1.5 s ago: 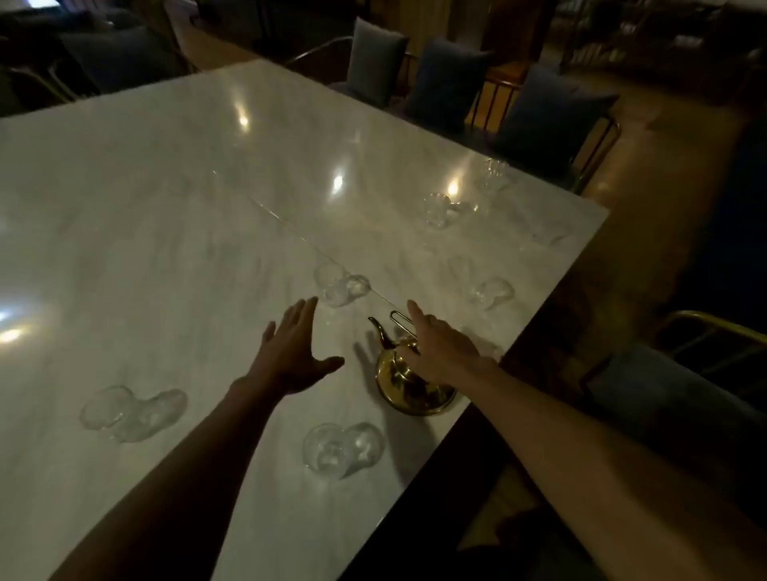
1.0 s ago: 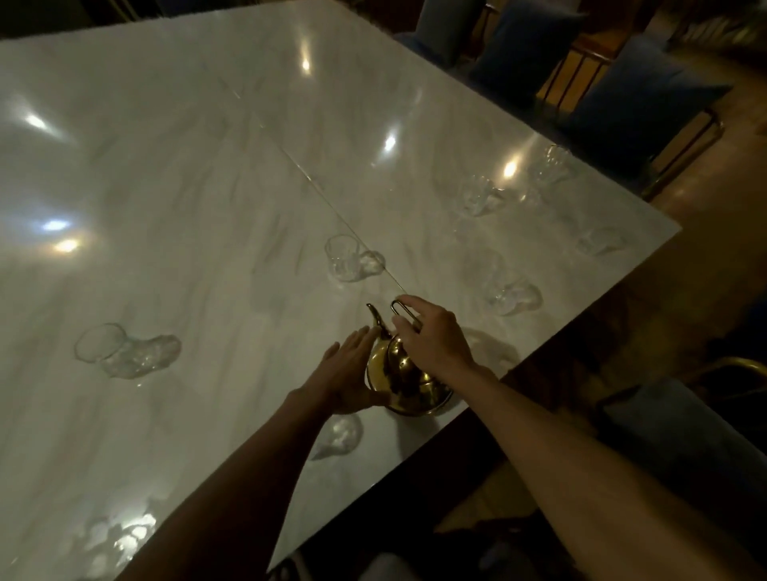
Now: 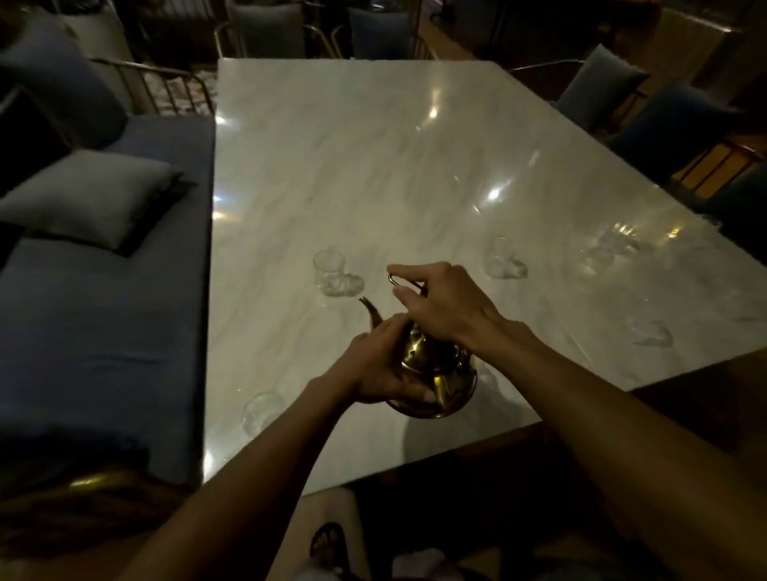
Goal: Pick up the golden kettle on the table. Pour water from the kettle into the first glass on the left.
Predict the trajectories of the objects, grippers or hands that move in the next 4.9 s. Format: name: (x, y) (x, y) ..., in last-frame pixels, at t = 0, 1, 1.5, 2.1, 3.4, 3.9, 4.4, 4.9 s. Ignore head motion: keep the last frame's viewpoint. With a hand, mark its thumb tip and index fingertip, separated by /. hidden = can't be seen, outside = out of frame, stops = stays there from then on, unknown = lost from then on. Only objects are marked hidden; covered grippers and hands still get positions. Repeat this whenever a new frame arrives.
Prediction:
golden kettle: (429, 369) (349, 462) (340, 460) (338, 465) (344, 468) (343, 466) (338, 470) (340, 427)
left hand: (437, 393)/(427, 316) (363, 475)/(337, 403) (355, 474)/(330, 402) (353, 483)/(329, 408) (354, 487)/(333, 411) (354, 485)/(333, 411) (357, 489)/(334, 410) (361, 452)/(347, 371)
right hand: (395, 286)/(386, 262) (269, 394)/(262, 373) (263, 396)/(259, 374) (260, 398)/(258, 377) (265, 399)/(263, 379) (264, 398)/(264, 377) (273, 397)/(266, 375) (298, 357)/(293, 331)

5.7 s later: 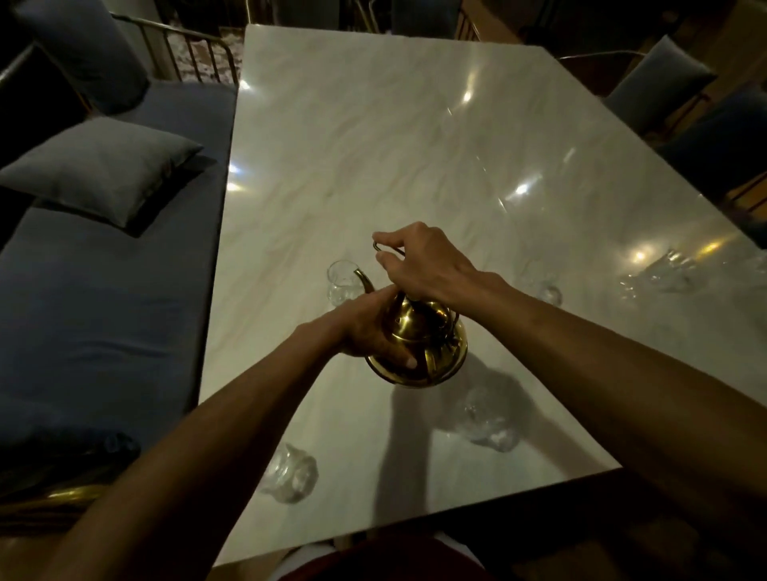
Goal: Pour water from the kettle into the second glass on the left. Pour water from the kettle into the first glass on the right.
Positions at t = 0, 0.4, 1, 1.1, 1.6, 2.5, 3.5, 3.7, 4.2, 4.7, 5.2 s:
golden kettle: (417, 338) (430, 300) (420, 289) (419, 288) (421, 285) (418, 282) (419, 286) (421, 294) (453, 326) (518, 450) (548, 519)
left hand: (421, 363)/(421, 294) (436, 321)/(419, 272) (421, 306)/(399, 264) (420, 305)/(399, 265) (422, 300)/(397, 264) (419, 297)/(393, 260) (419, 302)/(400, 262) (421, 312)/(408, 265) (453, 351)/(449, 290) (513, 474)/(531, 386) (545, 554)/(557, 454)
right hand: (381, 252)/(376, 229) (382, 232)/(375, 219) (360, 236)/(356, 226) (360, 237)/(356, 228) (372, 241)/(356, 227) (361, 236)/(353, 222) (376, 230)/(366, 223) (388, 239)/(371, 222) (440, 258)/(417, 220) (523, 358)/(516, 307) (548, 425)/(532, 378)

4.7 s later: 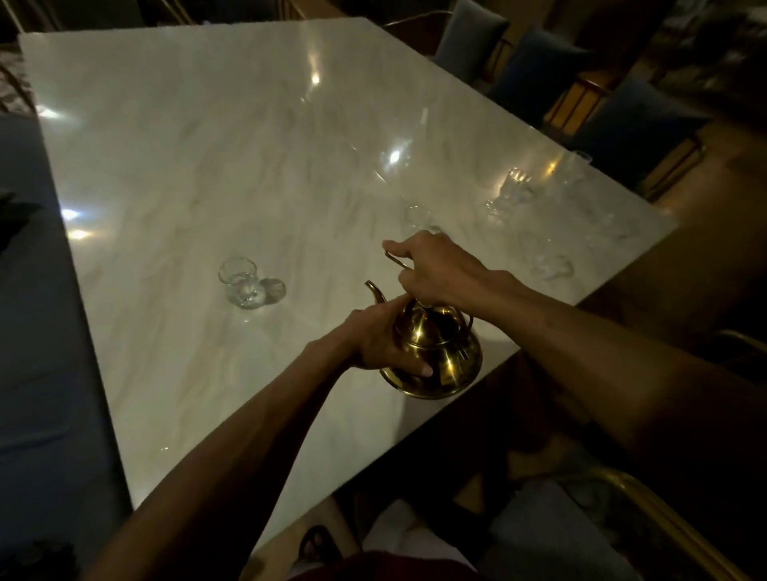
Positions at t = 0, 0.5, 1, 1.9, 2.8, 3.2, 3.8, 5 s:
golden kettle: (430, 349) (469, 391) (487, 390) (496, 383) (497, 380) (496, 382) (490, 400) (502, 269)
left hand: (432, 369)/(427, 298) (474, 416)/(464, 343) (486, 415)/(466, 350) (493, 405)/(472, 343) (491, 400)/(474, 338) (490, 401)/(475, 340) (483, 421)/(478, 352) (507, 285)/(493, 238)
right hand: (408, 273)/(391, 235) (445, 319)/(424, 290) (445, 330)/(427, 307) (443, 321)/(434, 302) (440, 317)/(433, 299) (440, 318)/(431, 301) (455, 328)/(443, 311) (489, 197)/(475, 174)

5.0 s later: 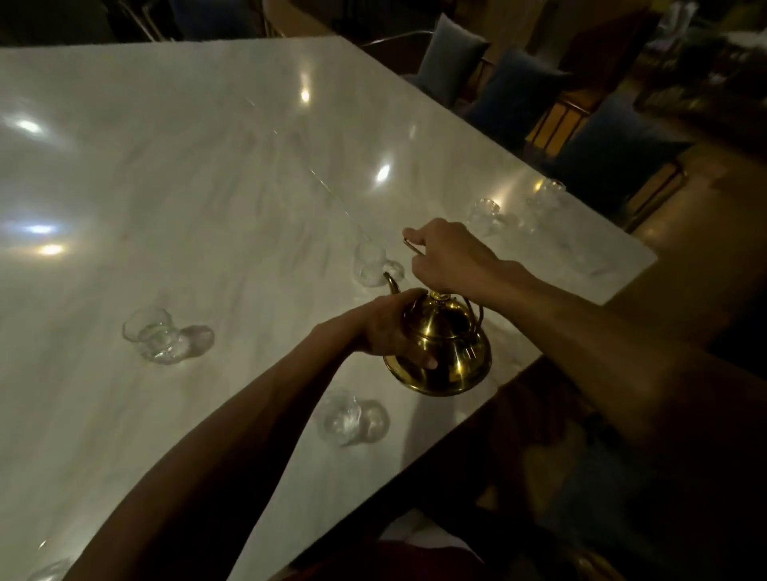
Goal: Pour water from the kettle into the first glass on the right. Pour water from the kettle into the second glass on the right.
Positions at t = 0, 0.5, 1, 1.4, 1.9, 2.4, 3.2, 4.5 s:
golden kettle: (437, 341) (445, 273) (442, 258) stops
left hand: (440, 365)/(435, 298) (450, 289)/(428, 247) (444, 271)/(420, 240) (438, 262)/(417, 235) (440, 260)/(419, 235) (436, 259)/(417, 233) (435, 261)/(416, 234) (434, 263)/(411, 236)
right hand: (419, 258)/(407, 228) (416, 214)/(396, 198) (398, 210)/(382, 206) (389, 208)/(376, 199) (389, 208)/(375, 200) stops

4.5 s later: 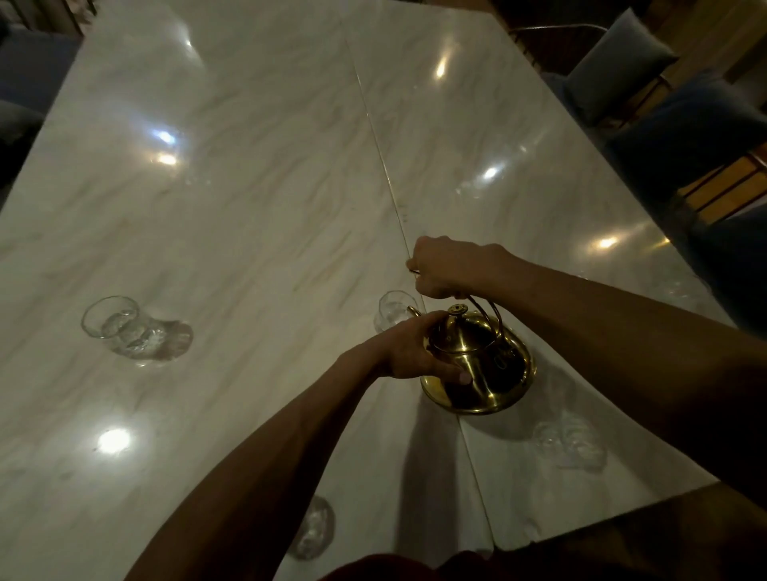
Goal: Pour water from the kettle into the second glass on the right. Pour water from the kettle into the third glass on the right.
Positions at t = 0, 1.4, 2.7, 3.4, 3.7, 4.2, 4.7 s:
golden kettle: (475, 359) (601, 567) outside (696, 560) (701, 565) (704, 568) (713, 573)
left hand: (461, 374)/(451, 314) outside/(592, 476) outside/(667, 503) outside/(658, 487) outside/(660, 490) (687, 580)/(663, 492) outside/(673, 497)
right hand: (422, 277)/(416, 255) (626, 458)/(612, 382) (674, 464)/(653, 433) (656, 434)/(634, 409) (657, 436)/(637, 412) (658, 439)/(640, 418) (670, 445)/(648, 419)

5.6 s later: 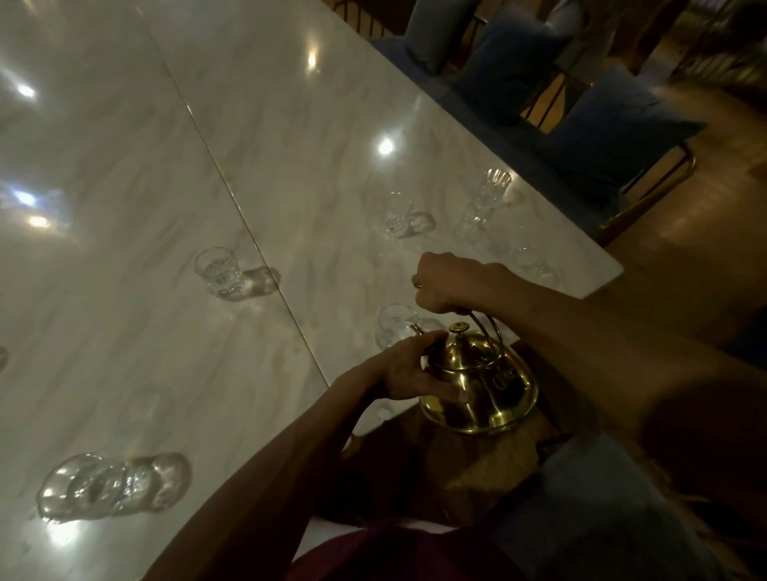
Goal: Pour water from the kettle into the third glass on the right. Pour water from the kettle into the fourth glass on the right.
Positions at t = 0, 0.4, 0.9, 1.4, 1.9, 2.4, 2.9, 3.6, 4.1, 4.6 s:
golden kettle: (475, 379) (464, 377) (471, 329) (471, 243) (473, 207) (470, 196) (467, 192) stops
left hand: (467, 396)/(457, 338) (459, 400)/(449, 333) (467, 354)/(465, 281) (471, 263)/(458, 209) (471, 219)/(448, 188) (465, 206)/(444, 185) (467, 195)/(442, 182) (466, 191)/(440, 180) (461, 197)/(440, 180) (462, 197)/(440, 178)
right hand: (428, 290)/(426, 286) (439, 292)/(427, 271) (461, 236)/(456, 196) (457, 157)/(452, 138) (448, 150)/(433, 141) (425, 151)/(411, 141) (417, 156)/(401, 149) stops

